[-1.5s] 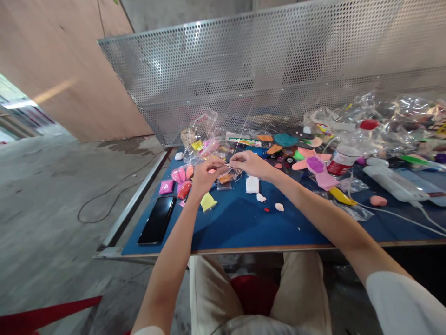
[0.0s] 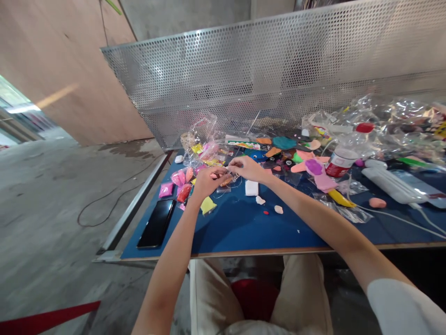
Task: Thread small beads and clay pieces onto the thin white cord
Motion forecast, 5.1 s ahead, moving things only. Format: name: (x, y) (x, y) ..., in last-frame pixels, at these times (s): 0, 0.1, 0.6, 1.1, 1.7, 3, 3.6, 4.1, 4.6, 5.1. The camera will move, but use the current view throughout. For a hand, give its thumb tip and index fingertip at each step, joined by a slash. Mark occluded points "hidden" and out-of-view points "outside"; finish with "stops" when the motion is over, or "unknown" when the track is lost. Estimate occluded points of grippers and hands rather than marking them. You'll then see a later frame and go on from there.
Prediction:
thin white cord: (229, 168) (228, 169) (228, 169) (237, 177) (236, 177) (247, 171) (247, 168) (244, 171) stops
left hand: (231, 174)/(227, 174) (230, 173)/(226, 174) (227, 171)/(224, 168) (237, 177)/(233, 176) (236, 175)/(232, 182) (215, 190)/(218, 188) (245, 170)/(243, 162) (243, 171)/(239, 170) (241, 171)/(240, 171) (243, 176)/(241, 173)
right hand: (228, 168)/(228, 173) (228, 168)/(227, 172) (226, 168)/(228, 171) (235, 174)/(237, 179) (236, 177)/(237, 179) (244, 166)/(248, 171) (247, 166)/(247, 169) (245, 167)/(246, 170) (245, 169)/(244, 172) (243, 169)/(245, 174)

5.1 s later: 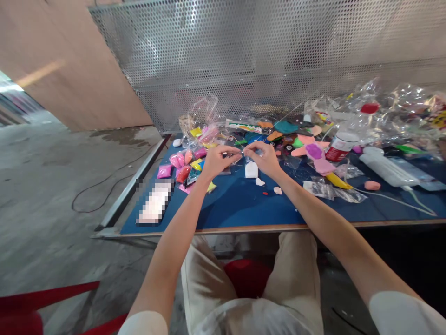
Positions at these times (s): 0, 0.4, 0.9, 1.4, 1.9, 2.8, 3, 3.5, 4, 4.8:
thin white cord: (242, 154) (242, 153) (240, 156) (244, 150) (244, 151) (245, 150) (248, 146) (245, 154) (247, 152) (242, 138)
left hand: (242, 156)/(240, 153) (241, 151)/(239, 157) (241, 153)/(240, 161) (243, 153)/(244, 150) (243, 151)/(242, 151) (245, 152)/(244, 153) (240, 147)/(230, 133) (244, 155)/(241, 157) (248, 156)/(244, 160) (244, 151)/(252, 130)
right hand: (243, 149)/(244, 155) (241, 150)/(244, 156) (240, 154)/(243, 159) (245, 148)/(247, 154) (245, 149)/(245, 156) (244, 149)/(244, 153) (249, 143)/(247, 147) (246, 150)/(246, 154) (249, 142)/(247, 145) (239, 119)/(238, 122)

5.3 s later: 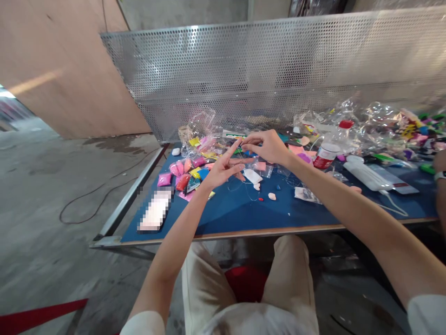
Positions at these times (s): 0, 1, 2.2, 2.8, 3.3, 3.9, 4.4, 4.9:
thin white cord: (241, 154) (236, 153) (235, 161) (234, 163) (234, 150) (236, 155) (238, 158) (236, 160)
left hand: (244, 166)/(248, 146) (237, 157)/(236, 144) (232, 163)/(229, 159) (233, 166)/(230, 168) (227, 148)/(227, 145) (238, 151)/(237, 158) (236, 157)/(237, 162) (235, 162)/(234, 161)
right hand: (240, 146)/(239, 148) (238, 148)/(233, 151) (235, 161)/(240, 155) (233, 156)/(238, 154) (233, 156)/(235, 158) (244, 151)/(233, 151) (243, 154)/(236, 159) (238, 157)/(234, 161)

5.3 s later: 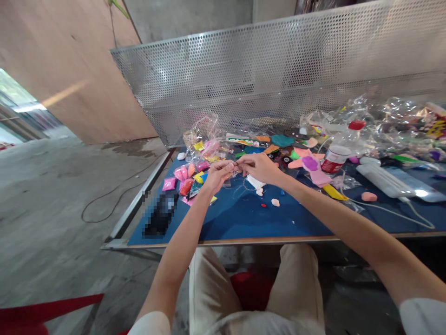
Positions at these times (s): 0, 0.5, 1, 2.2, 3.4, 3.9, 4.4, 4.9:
thin white cord: (237, 166) (238, 167) (239, 170) (252, 163) (243, 167) (245, 170) (246, 169) (244, 166)
left hand: (235, 165)/(234, 166) (235, 162)/(237, 162) (236, 158)/(236, 160) (254, 169)/(253, 172) (236, 157)/(235, 159) (242, 165)/(238, 163) (241, 164)/(238, 162) (237, 161)/(234, 161)
right hand: (239, 166)/(232, 169) (239, 168)/(236, 171) (242, 172)/(241, 175) (252, 154)/(252, 157) (247, 167)/(244, 166) (247, 170)/(248, 175) (251, 166)/(250, 172) (252, 166)/(246, 166)

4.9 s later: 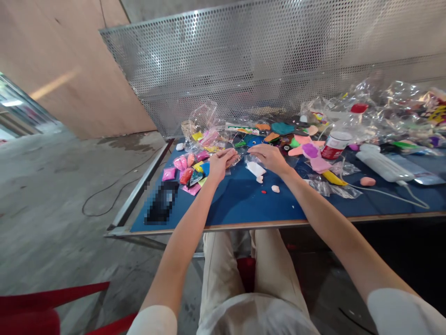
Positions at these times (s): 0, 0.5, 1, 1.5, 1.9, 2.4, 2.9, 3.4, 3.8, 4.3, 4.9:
thin white cord: (242, 154) (243, 154) (243, 151) (247, 154) (246, 153) (240, 154) (244, 151) (245, 150) (253, 148) (238, 145) (233, 146)
left hand: (235, 150)/(233, 150) (237, 148)/(234, 148) (238, 150)/(236, 148) (244, 156)/(242, 150) (242, 153)/(240, 150) (240, 147)/(238, 149) (247, 151)/(244, 153) (246, 153)/(242, 152) (246, 162)/(243, 155) (234, 147)/(233, 144) (227, 145)/(218, 133)
right hand: (251, 153)/(245, 155) (252, 151)/(247, 155) (251, 154)/(243, 147) (250, 151)/(247, 155) (251, 147)/(249, 154) (238, 156)/(233, 155) (243, 151)/(241, 152) (244, 150)/(243, 153) (259, 134)/(257, 141) (239, 146)/(241, 149) (230, 144)/(235, 147)

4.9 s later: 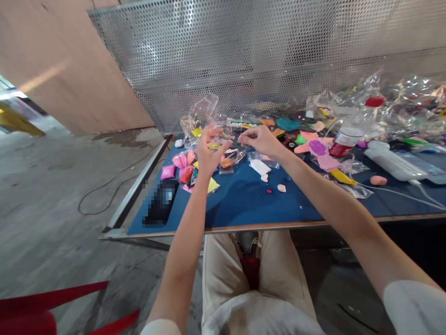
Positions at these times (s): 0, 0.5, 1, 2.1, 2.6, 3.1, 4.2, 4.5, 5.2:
thin white cord: (238, 142) (239, 143) (236, 147) (239, 151) (239, 150) (239, 152) (240, 150) (238, 153) (235, 155)
left hand: (231, 141)/(221, 128) (242, 154)/(235, 147) (240, 153)/(234, 143) (240, 156)/(236, 154) (240, 156)/(236, 155) (242, 157)/(238, 156) (244, 149)/(233, 142) (240, 153)/(231, 155) (235, 149)/(228, 158)
right hand: (234, 139)/(239, 144) (236, 137)/(240, 143) (231, 145)/(234, 149) (238, 154)/(238, 157) (239, 151)/(237, 155) (241, 150)/(239, 155) (242, 147)/(239, 151) (240, 153)/(237, 156) (235, 158)/(234, 163)

